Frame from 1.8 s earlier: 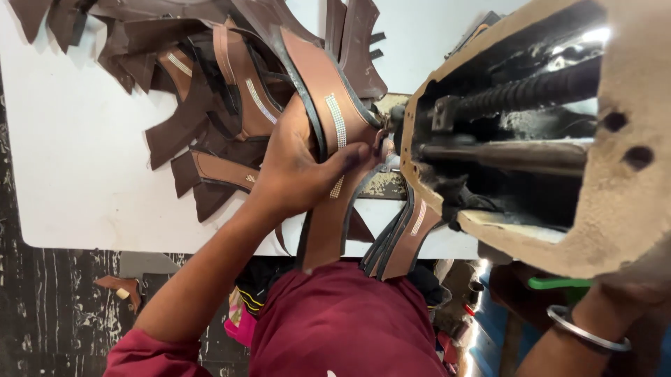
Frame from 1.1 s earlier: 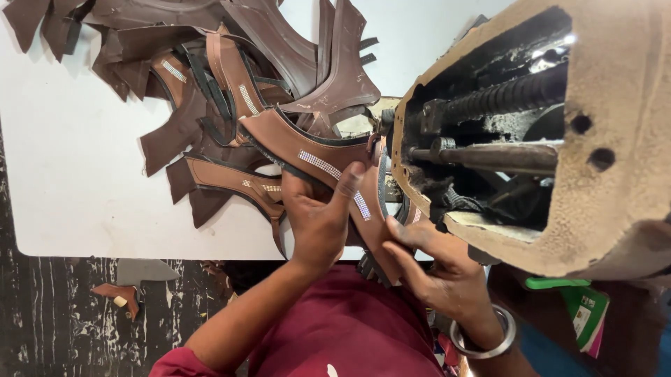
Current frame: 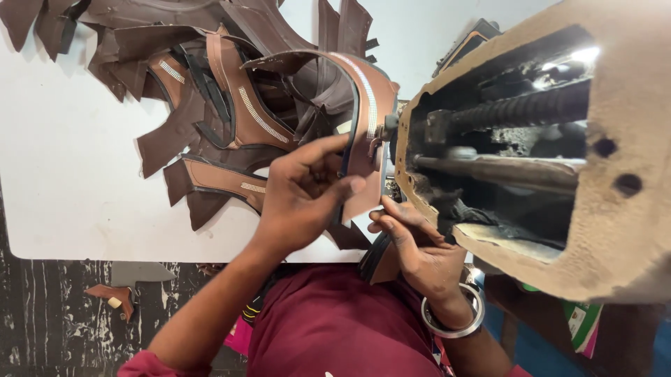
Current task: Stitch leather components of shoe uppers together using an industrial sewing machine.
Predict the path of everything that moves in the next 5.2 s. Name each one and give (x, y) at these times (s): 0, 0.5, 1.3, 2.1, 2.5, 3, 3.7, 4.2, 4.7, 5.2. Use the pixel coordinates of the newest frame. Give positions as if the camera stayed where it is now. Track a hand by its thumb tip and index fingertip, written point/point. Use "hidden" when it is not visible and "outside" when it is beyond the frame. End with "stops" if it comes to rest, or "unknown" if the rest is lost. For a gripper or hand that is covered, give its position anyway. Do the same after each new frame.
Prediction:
brown leather upper with rhinestone strip: (365, 105) (305, 95) (345, 220) (357, 231) (352, 230) (357, 231) (365, 180) (360, 148) (351, 110) (349, 54)
left hand: (360, 182)/(357, 138) (360, 155)/(349, 137) (395, 261)/(382, 245) (362, 192)/(360, 156) (360, 195)/(358, 162) (359, 195)/(360, 162) (366, 215)/(354, 169) (362, 175)/(341, 123) (357, 177)/(357, 148) (359, 110)/(355, 97)
right hand: (389, 223)/(386, 200) (369, 230)/(368, 209) (329, 272)/(323, 247) (355, 285)/(378, 278) (356, 289)/(364, 277) (364, 288)/(375, 277) (400, 245)/(397, 228) (386, 241)/(386, 235) (359, 228)/(361, 241) (385, 189)/(369, 198)

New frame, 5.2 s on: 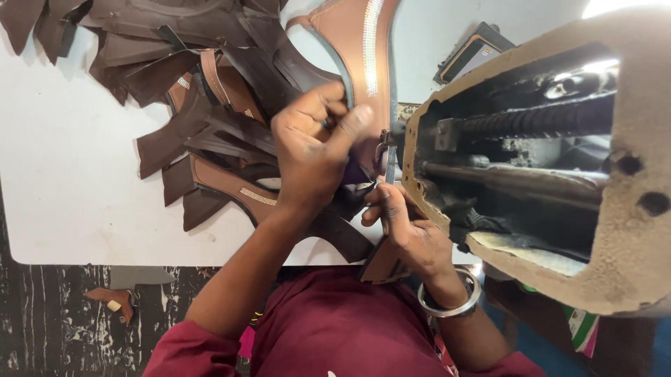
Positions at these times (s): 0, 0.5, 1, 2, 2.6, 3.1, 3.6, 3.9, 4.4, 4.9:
brown leather upper with rhinestone strip: (362, 58) (365, 99) (365, 99) (365, 99) (365, 99) (365, 99) (365, 99) (365, 99) hidden hidden
brown leather upper with rhinestone strip: hidden (394, 245) (392, 248) (372, 241) (373, 190) (372, 162) (374, 138) (373, 133) (344, 148) (342, 172)
pile of brown leather uppers: (215, 107) (221, 101) (226, 93) stops
left hand: (364, 112)/(361, 98) (360, 224)/(310, 174) (304, 207)/(220, 120) (371, 189)/(356, 143) (384, 230)/(367, 153) (366, 183)/(381, 126) (382, 147)/(395, 105) (379, 143)/(388, 97) (367, 156)/(352, 80) (358, 172)/(337, 129)
right hand: (388, 191)/(372, 200) (435, 210)/(408, 193) (435, 237)/(441, 229) (402, 272)/(404, 258) (405, 245)/(405, 226) (398, 218)/(396, 196) (403, 212)/(408, 179) (425, 205)/(418, 160) (507, 190)/(456, 167) (458, 189)/(425, 167)

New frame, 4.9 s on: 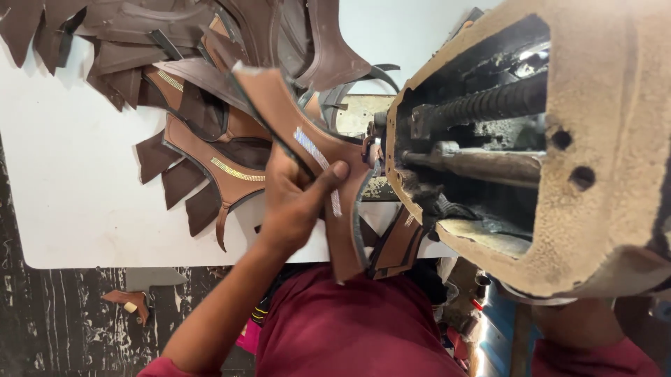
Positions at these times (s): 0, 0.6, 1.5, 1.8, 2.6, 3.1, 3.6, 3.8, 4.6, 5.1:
brown leather upper with rhinestone strip: (325, 168) (329, 166) (332, 147) (330, 163) (334, 155) (352, 108) (337, 82) (274, 106) (356, 212) (344, 238)
left hand: (343, 167)/(322, 126) (351, 165)/(335, 144) (355, 156)/(334, 96) (354, 161)/(335, 134) (370, 222)/(348, 183) (349, 193)/(340, 151) (348, 148)/(342, 123) (342, 152)/(332, 133) (378, 268)/(359, 252) (348, 184)/(348, 159)
right hand: (451, 178)/(417, 159) (427, 206)/(412, 188) (402, 219)/(398, 181) (389, 226)/(389, 189) (394, 251)/(390, 224) (377, 217)/(379, 189) (369, 228)/(361, 206) (362, 231)/(356, 208) (314, 292)/(306, 275) (349, 286)/(350, 276)

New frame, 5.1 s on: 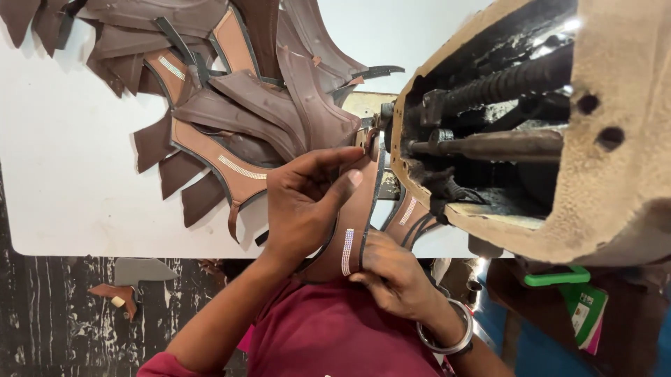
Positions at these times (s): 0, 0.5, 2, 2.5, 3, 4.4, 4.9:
brown leather upper with rhinestone strip: (348, 230) (341, 227) (354, 135) (348, 96) (345, 33) (340, 76) (340, 76)
brown leather upper with rhinestone strip: (406, 218) (406, 218) hidden hidden hidden (359, 237) (358, 237)
left hand: (355, 176)/(356, 152) (353, 170)/(356, 145) (358, 164)/(336, 127) (353, 167)/(350, 133) (353, 93)/(345, 68) (364, 200)/(360, 165) (362, 192)/(355, 153)
right hand: (350, 279)/(351, 269) (348, 280)/(356, 272) (378, 229)/(375, 219) (363, 219)/(357, 229) (383, 183)/(373, 181) (375, 232)/(383, 196) (386, 259)/(385, 236)

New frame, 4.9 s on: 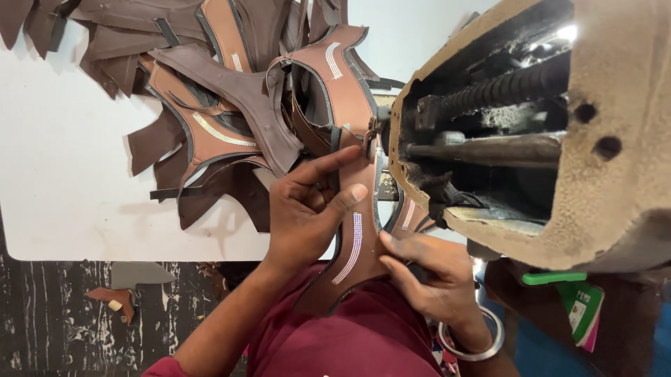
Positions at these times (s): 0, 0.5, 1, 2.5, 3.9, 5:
brown leather upper with rhinestone strip: (356, 236) (359, 218) (362, 175) (331, 137) (317, 150) (320, 176)
left hand: (361, 191)/(353, 152) (366, 200)/(333, 141) (365, 208)/(352, 132) (351, 149)/(348, 92) (345, 151)/(338, 134) (341, 170)/(332, 150)
right hand: (384, 258)/(384, 234) (394, 250)/(393, 231) (392, 219)/(391, 200) (413, 200)/(396, 164) (404, 218)/(408, 196) (372, 241)/(373, 208)

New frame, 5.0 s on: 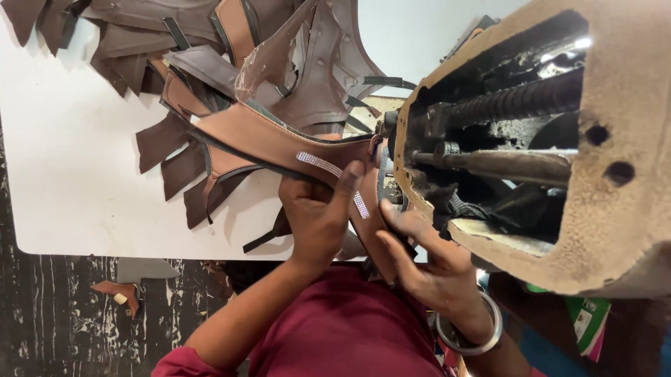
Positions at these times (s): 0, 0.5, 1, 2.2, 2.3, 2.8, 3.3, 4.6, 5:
brown leather upper with rhinestone strip: (335, 173) (338, 177) (340, 176) (363, 73) (297, 76) (307, 184) (349, 206) (346, 226) (357, 204)
left hand: (357, 168)/(348, 147) (359, 172)/(342, 146) (364, 189)/(350, 170) (357, 151)/(363, 128) (359, 152)/(361, 138) (338, 185)/(340, 178) (368, 203)/(362, 167) (356, 192)/(357, 159) (357, 184)/(343, 128)
right hand: (385, 240)/(387, 207) (393, 254)/(392, 229) (400, 259)/(400, 233) (377, 234)/(376, 208) (375, 237)/(376, 209) (328, 230)/(327, 191) (326, 272)/(315, 251) (355, 282)/(368, 271) (374, 257)/(382, 251)

